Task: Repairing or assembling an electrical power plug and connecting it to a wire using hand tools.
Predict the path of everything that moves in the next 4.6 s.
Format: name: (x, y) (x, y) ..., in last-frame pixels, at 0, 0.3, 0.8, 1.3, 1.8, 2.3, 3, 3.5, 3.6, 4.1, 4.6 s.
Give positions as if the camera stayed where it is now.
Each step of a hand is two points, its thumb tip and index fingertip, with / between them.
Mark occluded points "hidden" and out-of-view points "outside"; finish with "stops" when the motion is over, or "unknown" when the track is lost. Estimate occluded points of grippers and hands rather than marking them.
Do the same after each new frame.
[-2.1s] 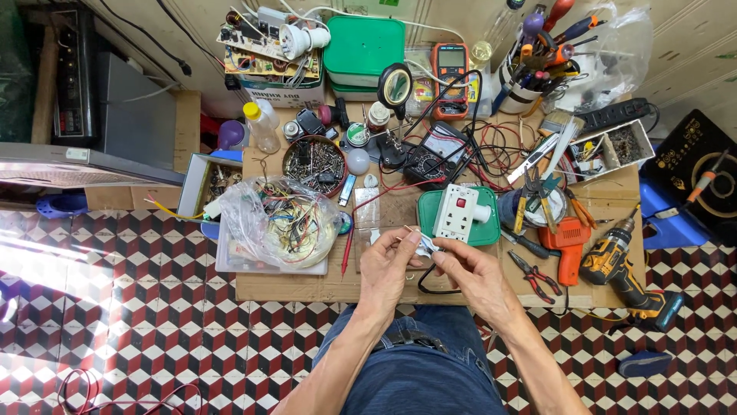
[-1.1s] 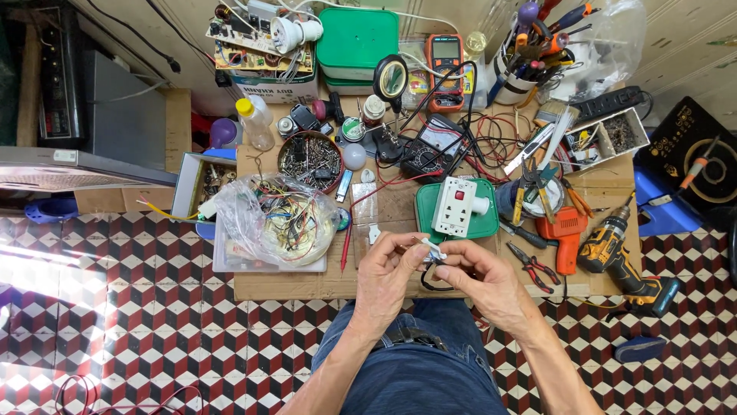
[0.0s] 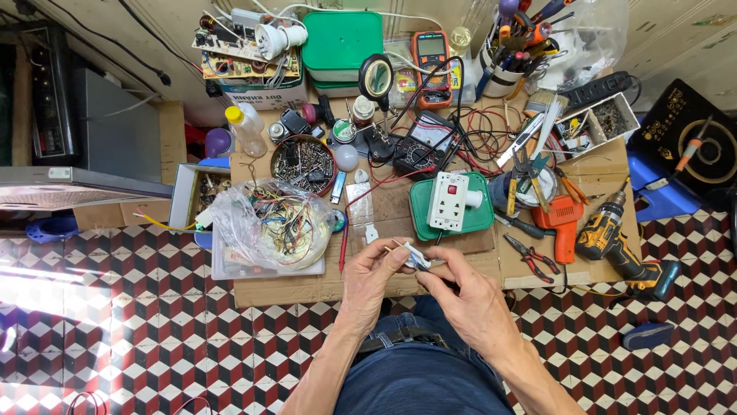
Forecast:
white plastic plug shell half: (417, 258) (416, 258) (422, 254) (425, 253) (427, 254) (431, 255) (423, 252) (413, 247) (411, 244) (398, 234) (393, 221)
black power cord with plug prongs: (426, 270) (424, 271) (428, 264) (431, 261) (434, 261) (438, 263) (431, 260) (424, 254) (423, 253) (410, 244) (417, 226)
left hand: (403, 252)/(411, 242) (402, 251)/(409, 241) (409, 244)/(415, 239) (413, 237)/(418, 233) (417, 239)/(421, 237) (423, 242)/(426, 237) (414, 241)/(418, 237) (404, 231)/(407, 233) (403, 231)/(406, 231) (391, 223)/(395, 223) (391, 217)/(392, 207)
right hand: (424, 280)/(427, 255) (420, 280)/(427, 245) (429, 269)/(426, 256) (438, 262)/(427, 255) (442, 260)/(430, 257) (445, 260)/(434, 258) (436, 259)/(427, 257) (432, 254)/(423, 252) (429, 257)/(427, 254) (412, 248)/(412, 249) (419, 230)/(418, 233)

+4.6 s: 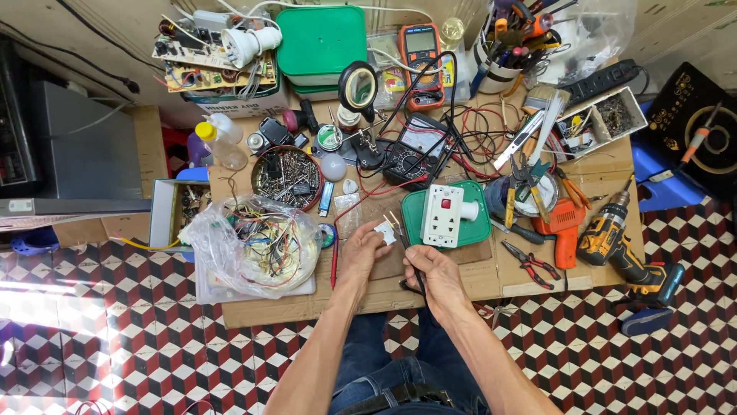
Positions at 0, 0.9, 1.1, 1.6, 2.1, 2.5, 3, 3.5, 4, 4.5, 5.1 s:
white plastic plug shell half: (385, 233) (377, 210) stops
black power cord with plug prongs: (408, 248) (449, 249) (479, 243) (528, 229) (542, 230) (555, 231) (555, 231) (539, 231) (505, 238) (489, 241) (490, 233)
left hand: (380, 235)/(382, 223) (449, 247)/(454, 247) (473, 244)/(480, 244) (521, 244)/(523, 242) (545, 241)/(536, 234) (558, 244)/(557, 235) (559, 243)/(556, 231) (540, 241)/(533, 237) (506, 249)/(505, 247) (491, 253)/(490, 251) (489, 246)/(487, 243)
right hand: (410, 252)/(408, 255) (523, 244)/(516, 238) (597, 208)/(588, 210) (544, 210)/(535, 219) (561, 213)/(550, 218) (574, 219)/(557, 218) (573, 219)/(555, 219) (580, 212)/(560, 209) (550, 242)/(549, 231) (539, 255)/(540, 244) (579, 161)/(573, 159)

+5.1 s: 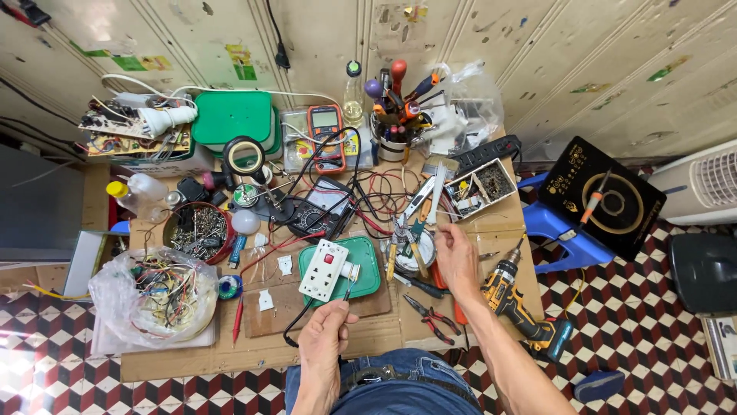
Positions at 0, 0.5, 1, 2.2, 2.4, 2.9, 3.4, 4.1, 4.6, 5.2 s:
black power cord with plug prongs: (347, 296) (333, 294) (329, 269) (355, 287) (354, 285) (353, 281) (353, 283) stops
green utility knife: (417, 201) (417, 201) (404, 212) (428, 300) (415, 304) (371, 305) stops
bunch of white zip ties: (438, 190) (432, 175) hidden (437, 211) stops
left hand: (342, 309)/(346, 305) (329, 304)/(334, 302) (326, 278)/(329, 276) (356, 301)/(350, 291) (356, 290)/(352, 282) (348, 290)/(353, 285) (348, 293)/(354, 285) (352, 295)/(359, 286) (357, 293)/(365, 285) (356, 296)/(365, 281)
right hand: (440, 232)/(441, 230) (419, 192)/(418, 188) (419, 207)/(406, 201) (432, 268)/(420, 268) (420, 276)/(403, 261) (371, 311)/(362, 275) (370, 311)/(364, 273) (369, 308)/(361, 276) (374, 305)/(365, 277) (371, 305)/(366, 272)

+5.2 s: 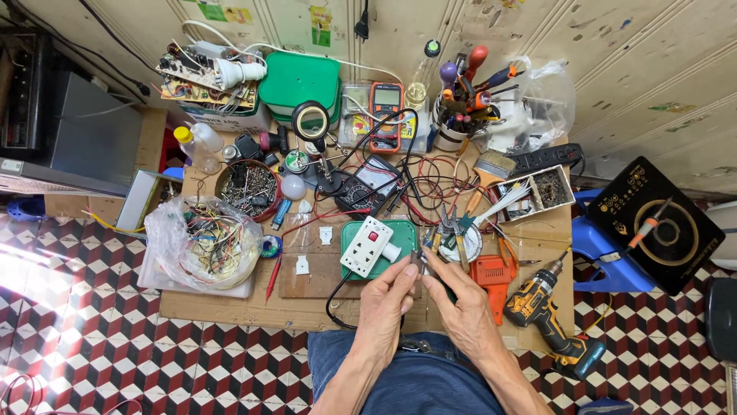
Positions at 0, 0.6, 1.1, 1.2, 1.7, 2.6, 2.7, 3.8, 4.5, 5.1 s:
green utility knife: (436, 279) (437, 279) (437, 279) (437, 279) (464, 293) (443, 288) (444, 288) (443, 283) (457, 270) (454, 302)
right hand: (428, 281)/(427, 248) (426, 281)/(424, 249) (426, 281)/(424, 251) (426, 281)/(424, 251) (458, 262)/(455, 238) (427, 290)/(428, 254) (428, 288)/(428, 254) (427, 283)/(428, 253) (445, 269)/(450, 243) (446, 303)/(448, 283)

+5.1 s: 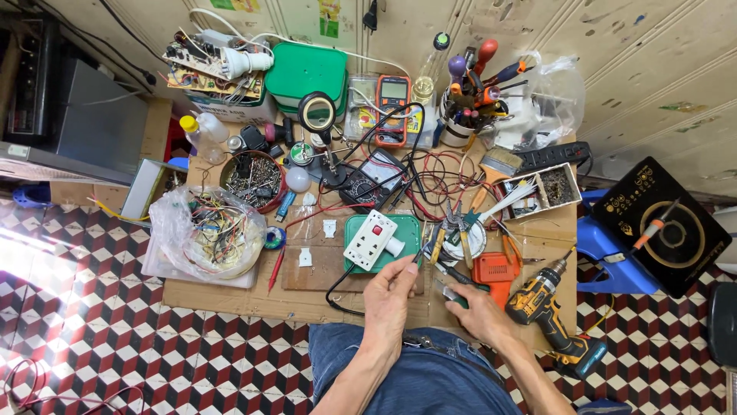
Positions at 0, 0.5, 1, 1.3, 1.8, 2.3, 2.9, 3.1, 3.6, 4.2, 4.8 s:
black power cord with plug prongs: (416, 257) (421, 264) (372, 269) (342, 288) (354, 283) (351, 288) (345, 278) stops
left hand: (413, 267)/(417, 259) (418, 272)/(416, 264) (370, 276)/(371, 270) (333, 284)/(338, 284) (299, 269)/(292, 262) (329, 244)/(318, 234) (303, 276)/(298, 257) (301, 268)/(296, 248) (295, 273)/(294, 253) (301, 270)/(303, 249) (303, 268)/(305, 248)
right hand: (451, 300)/(453, 280) (452, 289)/(454, 272) (383, 293)/(375, 300) (352, 302)/(346, 302) (354, 301)/(352, 299) (350, 303)/(348, 301) (346, 294)/(344, 291) stops

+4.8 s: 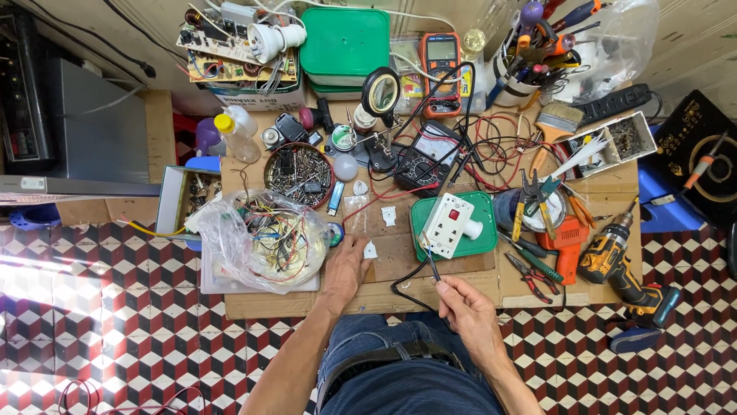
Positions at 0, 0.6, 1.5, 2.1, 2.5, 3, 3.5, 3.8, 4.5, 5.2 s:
white plastic plug shell half: (389, 216) (393, 214) (408, 243) (406, 253) (406, 253) (406, 254) (408, 257) (404, 257) (407, 260) (405, 264)
black power cord with plug prongs: (435, 271) (443, 264) (428, 258) (414, 271) stops
left hand: (370, 261)/(368, 239) (392, 229)/(387, 206) (417, 260)/(405, 229) (399, 261)/(398, 236) (395, 261)/(400, 240) (384, 248)/(400, 239) (393, 252)/(401, 242) (392, 251)/(396, 244) (396, 253)/(404, 241) (394, 256)/(400, 246)
right hand: (443, 286)/(433, 282) (450, 280)/(440, 276) (437, 273)/(428, 267) (428, 289)/(417, 282) (425, 290)/(415, 282) (425, 292)/(421, 278) (424, 290)/(418, 280) (424, 289)/(414, 283) (427, 286)/(418, 287) (421, 288)/(414, 283)

